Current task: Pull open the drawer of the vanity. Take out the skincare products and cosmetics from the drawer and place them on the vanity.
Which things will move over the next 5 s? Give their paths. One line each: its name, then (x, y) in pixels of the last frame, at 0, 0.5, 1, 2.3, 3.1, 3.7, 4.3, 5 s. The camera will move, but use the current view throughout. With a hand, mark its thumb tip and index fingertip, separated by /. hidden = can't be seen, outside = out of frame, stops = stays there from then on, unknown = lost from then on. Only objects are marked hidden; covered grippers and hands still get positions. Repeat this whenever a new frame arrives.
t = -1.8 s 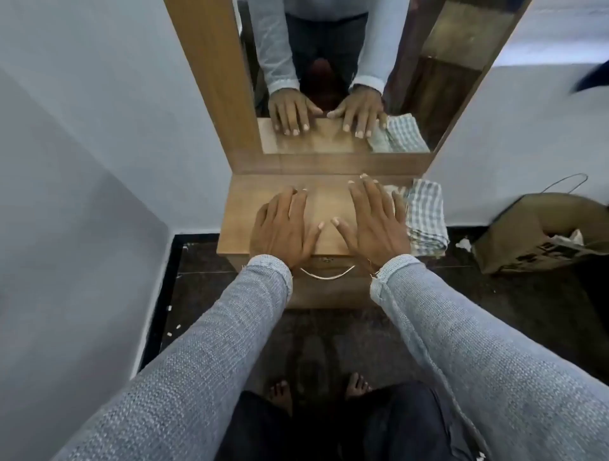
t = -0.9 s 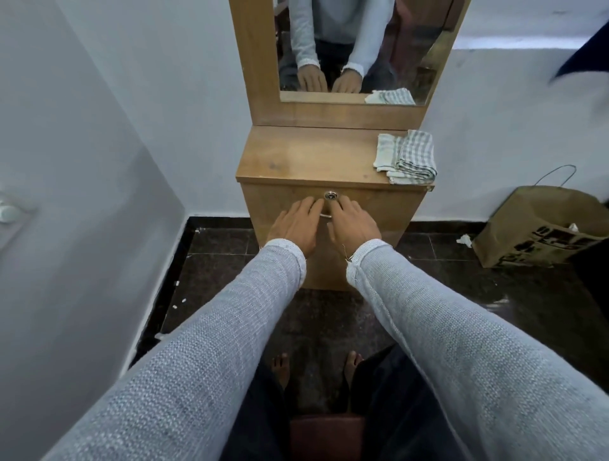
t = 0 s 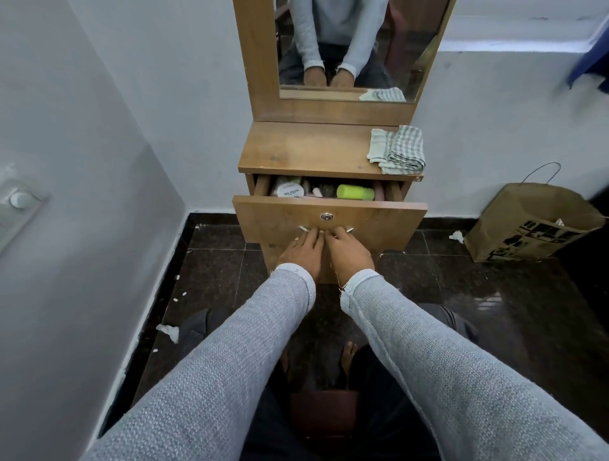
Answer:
wooden drawer with metal handle: (327, 219) (327, 245) (327, 255) (325, 272) stops
pink Vaseline lotion tube: hidden hidden hidden (315, 265) (292, 176) (270, 85) stops
left hand: (316, 253)/(321, 227) (315, 282)/(319, 267) (299, 255)/(298, 242) (282, 241)/(280, 237) (259, 199)/(268, 176) (284, 119)/(268, 98) (277, 114)/(261, 96) (287, 131)/(275, 112)
right hand: (335, 255)/(327, 232) (338, 275)/(336, 268) (348, 257)/(353, 253) (341, 254)/(335, 244) (307, 184)/(306, 179) (299, 116)/(302, 107) (308, 138)/(309, 133) (314, 157)/(315, 162)

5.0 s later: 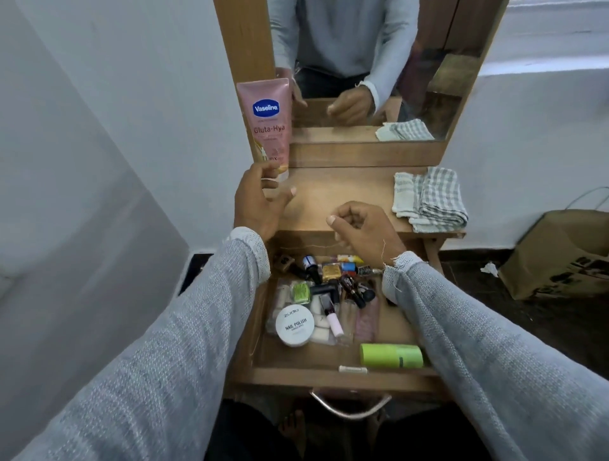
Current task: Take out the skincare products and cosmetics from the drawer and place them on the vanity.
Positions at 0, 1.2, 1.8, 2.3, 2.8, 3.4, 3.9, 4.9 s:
lime green roll-on bottle: (391, 355) (381, 300) (381, 263) (390, 169) (387, 157) stops
pink bottle with white cap: (432, 327) (432, 327) (432, 327) (432, 327) (432, 327) (432, 327) (423, 324) (405, 319)
left hand: (294, 188)/(278, 166) (366, 276)/(366, 265) (365, 257)/(363, 239) (358, 205)/(358, 183) (356, 211)/(348, 179) (354, 210)/(347, 183) (352, 237)/(348, 202) (381, 291)/(382, 268)
right hand: (328, 219)/(330, 224) (374, 302)/(378, 270) (373, 284)/(377, 256) (378, 191)/(388, 168) (380, 173)/(389, 155) (394, 206)/(398, 206) (406, 292)/(406, 285) (396, 292)/(400, 276)

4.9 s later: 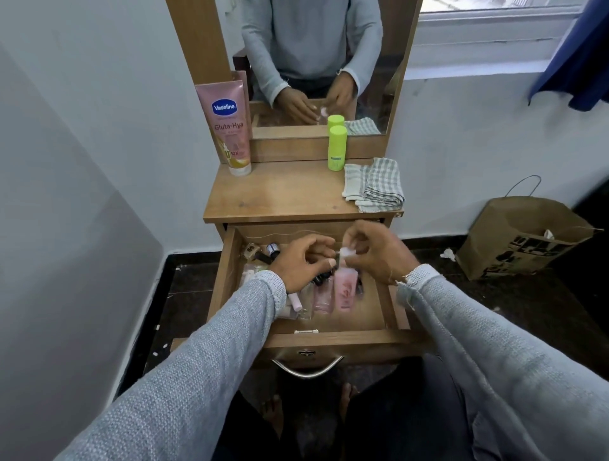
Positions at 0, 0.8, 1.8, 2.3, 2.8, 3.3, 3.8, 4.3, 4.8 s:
pink bottle with white cap: (345, 280) (315, 151) (318, 137) stops
left hand: (331, 263)/(332, 244) (315, 166)/(308, 152) (318, 165)/(312, 153) (307, 176)/(299, 160) (298, 210)/(292, 190) (307, 310)/(309, 276) (309, 313)/(310, 273) (309, 320)/(315, 261) (314, 317)/(314, 265)
right hand: (343, 262)/(345, 248) (333, 205)/(337, 200) (327, 212)/(328, 210) (330, 225)/(331, 222) (322, 308)/(328, 282) (326, 323)/(333, 275) (326, 324)/(317, 247) (326, 327)/(318, 244) (336, 308)/(318, 251)

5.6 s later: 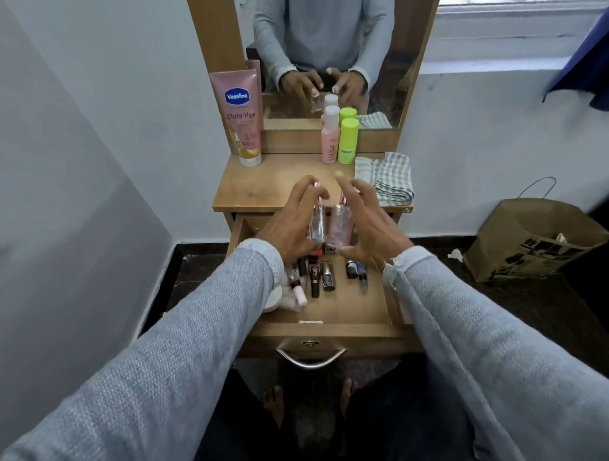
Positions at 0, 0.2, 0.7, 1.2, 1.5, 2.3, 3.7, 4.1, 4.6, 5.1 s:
clear perfume bottle with rose-gold cap: (317, 219) (319, 174) (314, 163) (315, 166) (315, 167) (315, 166) (313, 163) (315, 154) (315, 146) (318, 144)
pink perfume bottle with rose-gold cap: (340, 223) (336, 178) (329, 166) (330, 169) (330, 170) (329, 171) (333, 164) (333, 159) (336, 154) (337, 152)
left hand: (324, 244)/(328, 198) (318, 205)/(330, 152) (313, 191)/(321, 139) (314, 193)/(324, 146) (313, 196)/(328, 150) (315, 190)/(325, 153) (310, 179)/(307, 159) (313, 171)/(309, 157) (312, 162)/(309, 151) (318, 161)/(312, 155)
right hand: (335, 254)/(336, 177) (333, 209)/(330, 133) (335, 197)/(319, 131) (334, 195)/(320, 137) (333, 194)/(323, 137) (331, 195)/(323, 139) (332, 178)/(337, 158) (334, 173)/(339, 158) (336, 166)/(343, 156) (335, 164)/(345, 156)

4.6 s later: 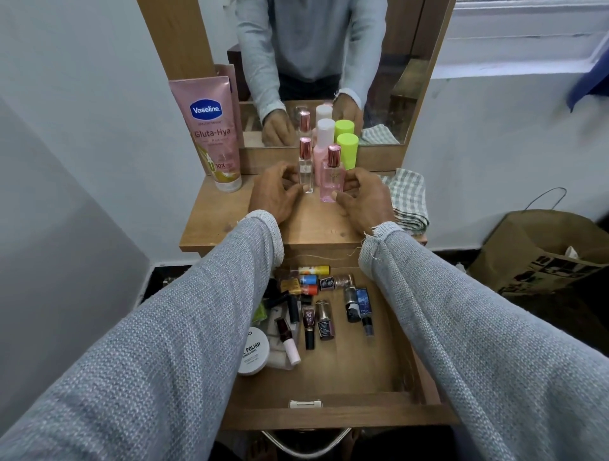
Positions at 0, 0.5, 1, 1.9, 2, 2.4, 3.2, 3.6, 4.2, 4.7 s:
dark glitter nail polish with black cap: (324, 319) (324, 319) (324, 319) (324, 319) (324, 319) (323, 325) (331, 323) (329, 309) (323, 301) (322, 298)
silver nail polish with black cap: (351, 304) (351, 304) (351, 304) (351, 304) (352, 304) (351, 309) (351, 311) (354, 313) (352, 300) (338, 299)
left hand: (302, 186)/(298, 173) (309, 184)/(302, 176) (310, 184)/(302, 174) (313, 273)/(317, 255) (324, 301)/(325, 275) (331, 342)/(328, 295) (345, 330)/(337, 313) (335, 313)/(337, 299) (326, 305)/(334, 288) (332, 313)/(330, 288)
right hand: (331, 191)/(339, 178) (330, 188)/(341, 178) (331, 187)/(343, 179) (349, 308)/(352, 289) (350, 326)/(344, 280) (359, 326)/(343, 285) (351, 325)/(339, 303) (355, 331)/(347, 318) (354, 318)/(343, 303) (339, 315)/(335, 286)

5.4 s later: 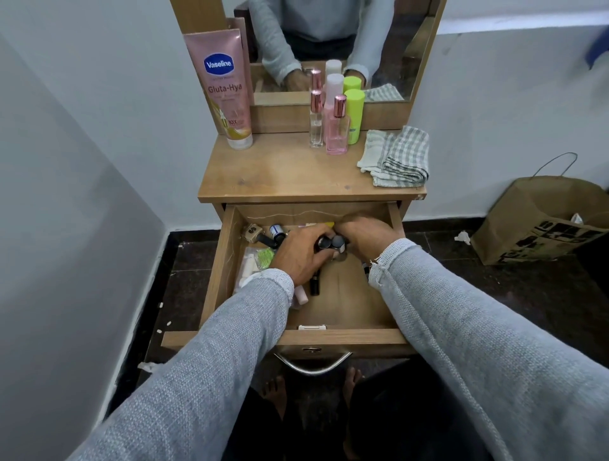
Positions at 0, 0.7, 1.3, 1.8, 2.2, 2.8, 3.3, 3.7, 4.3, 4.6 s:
dark glitter nail polish with black cap: (323, 244) (302, 185) (306, 137) stops
silver nail polish with black cap: (339, 246) (319, 183) (320, 138) stops
rose glitter nail polish with black cap: hidden (351, 194) (360, 135) (355, 134) stops
small blue tube with dark cap: (367, 269) (367, 269) (367, 269) (367, 269) (367, 269) (367, 269) (367, 269) (357, 257) (341, 237) (319, 181)
left hand: (334, 251)/(335, 240) (314, 187)/(312, 172) (315, 142)/(320, 130) (313, 148)/(311, 125) (313, 158)/(302, 130) (318, 152)/(303, 124) (314, 163)/(295, 132) (305, 213)/(303, 181) (321, 233)/(326, 203) (313, 190)/(318, 168)
right hand: (346, 246)/(339, 240) (346, 207)/(351, 191) (353, 144)/(358, 135) (348, 142)/(356, 132) (350, 139)/(359, 133) (348, 139)/(359, 138) (359, 136)/(372, 129) (353, 245)/(361, 233) (341, 239)/(347, 224) (315, 184)/(323, 166)

